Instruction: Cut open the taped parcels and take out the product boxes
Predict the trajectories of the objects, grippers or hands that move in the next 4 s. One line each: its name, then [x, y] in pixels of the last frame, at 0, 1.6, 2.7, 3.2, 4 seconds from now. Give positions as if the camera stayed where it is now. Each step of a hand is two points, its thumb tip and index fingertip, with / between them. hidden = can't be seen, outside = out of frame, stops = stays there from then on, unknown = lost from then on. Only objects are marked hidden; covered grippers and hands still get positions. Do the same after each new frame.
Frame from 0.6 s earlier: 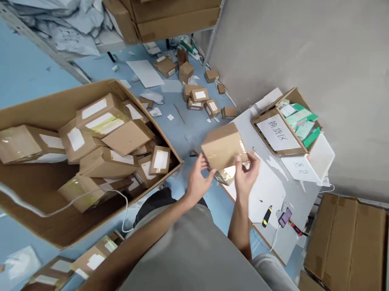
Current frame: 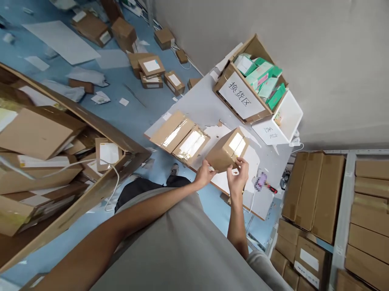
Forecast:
cardboard parcel with split white label: [228, 150] [216, 151] stops
cardboard parcel with white label: [40, 133] [41, 138] [240, 163] [232, 160] [232, 160]
left hand: [219, 172]/[211, 165] [42, 175]/[43, 172] [231, 191]/[235, 185] [158, 171]/[161, 164] outside
right hand: [230, 165]/[231, 162] [29, 138]/[58, 117] [223, 169]/[235, 165] [192, 163]/[209, 154] [16, 187]/outside

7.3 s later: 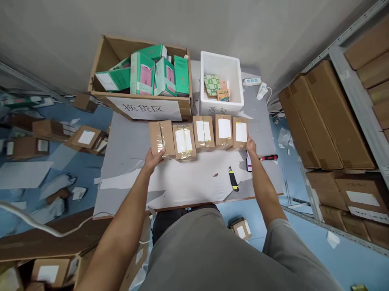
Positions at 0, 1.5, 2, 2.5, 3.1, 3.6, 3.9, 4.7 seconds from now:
long taped cardboard parcel: [162, 139] [189, 185] [189, 185] [189, 184] [188, 185] [188, 186] [201, 183] [171, 194]
left hand: [168, 147]/[160, 145] [175, 182]/[170, 175] [176, 199]/[175, 190] [171, 193]/[172, 191] [170, 195]/[169, 191] [171, 190]/[171, 187] [198, 195]/[198, 186] unknown
right hand: [248, 132]/[245, 140] [209, 193]/[207, 179] [206, 193]/[206, 183] [210, 183]/[206, 184] [207, 183]/[207, 182] [208, 178]/[207, 180] [224, 176]/[221, 179] [169, 195]/[173, 194]

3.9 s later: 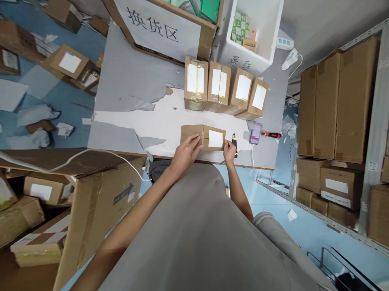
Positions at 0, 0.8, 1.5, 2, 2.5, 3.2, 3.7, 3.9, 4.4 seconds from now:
long taped cardboard parcel: [204, 138] [173, 139] [188, 138] [188, 138] [188, 138] [188, 138] [189, 139] [188, 139] [185, 139]
labelled parcel with heavy yellowish tape: [196, 82] [196, 82] [196, 82] [195, 82] [205, 82] [206, 85] stops
cardboard parcel with split white label: [219, 85] [219, 85] [219, 85] [217, 86] [226, 85] stops
black and yellow utility knife: [235, 145] [235, 145] [235, 145] [235, 145] [235, 145] [230, 142] [188, 135] [178, 140] [172, 138]
right hand: [226, 139]/[222, 142] [171, 140]/[174, 142] [240, 121]/[247, 121] unknown

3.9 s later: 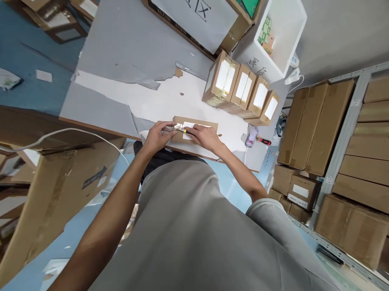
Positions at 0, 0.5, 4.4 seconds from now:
long taped cardboard parcel: [194, 132] [191, 131] [214, 128]
black and yellow utility knife: [187, 132] [181, 128] [221, 137]
left hand: [177, 132]/[175, 124] [176, 133]/[179, 127] [202, 121]/[180, 107]
right hand: [187, 134]/[184, 130] [189, 133]/[185, 129] [214, 136]/[211, 135]

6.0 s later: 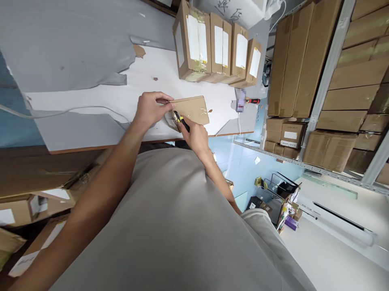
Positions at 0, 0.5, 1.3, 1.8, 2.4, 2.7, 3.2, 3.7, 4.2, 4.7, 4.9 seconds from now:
black and yellow utility knife: [182, 121] [183, 123] [211, 122] [206, 116] [207, 121] [205, 117] [205, 118] [207, 117] [208, 123] [208, 128] [207, 129]
left hand: [175, 105]/[175, 100] [174, 106]/[175, 102] [197, 110]/[198, 104] [208, 114]/[207, 111] [204, 114]/[201, 113] stops
right hand: [179, 122]/[178, 117] [179, 123]/[179, 125] [211, 124]/[206, 120] [205, 117]/[202, 110] [210, 126]/[207, 123] [207, 122]/[204, 121] [208, 124]/[204, 122] [210, 124]/[206, 124] [209, 125]/[205, 124] [209, 130]/[206, 124] [209, 131]/[206, 124]

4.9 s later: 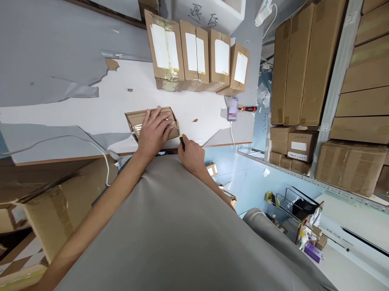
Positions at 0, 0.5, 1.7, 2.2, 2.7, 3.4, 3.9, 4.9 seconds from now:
long taped cardboard parcel: [152, 124] [153, 124] [153, 124] [136, 131] [151, 128] [171, 125] [171, 124] [157, 124]
black and yellow utility knife: [182, 141] [180, 136] [182, 139] [185, 129] [184, 126] [162, 127] [169, 124] [198, 124]
left hand: [174, 126]/[176, 124] [174, 125]/[177, 122] [174, 125]/[178, 121] [142, 137]/[145, 128] [129, 137]/[124, 129] [152, 130]/[150, 122] [151, 129]/[149, 122] [131, 126]/[125, 124]
right hand: [181, 144]/[182, 136] [181, 145]/[181, 133] [179, 140]/[183, 130] [182, 122]/[179, 124] [180, 119]/[181, 125] [167, 130]/[159, 128] [164, 123]/[164, 127] [195, 124]/[191, 124]

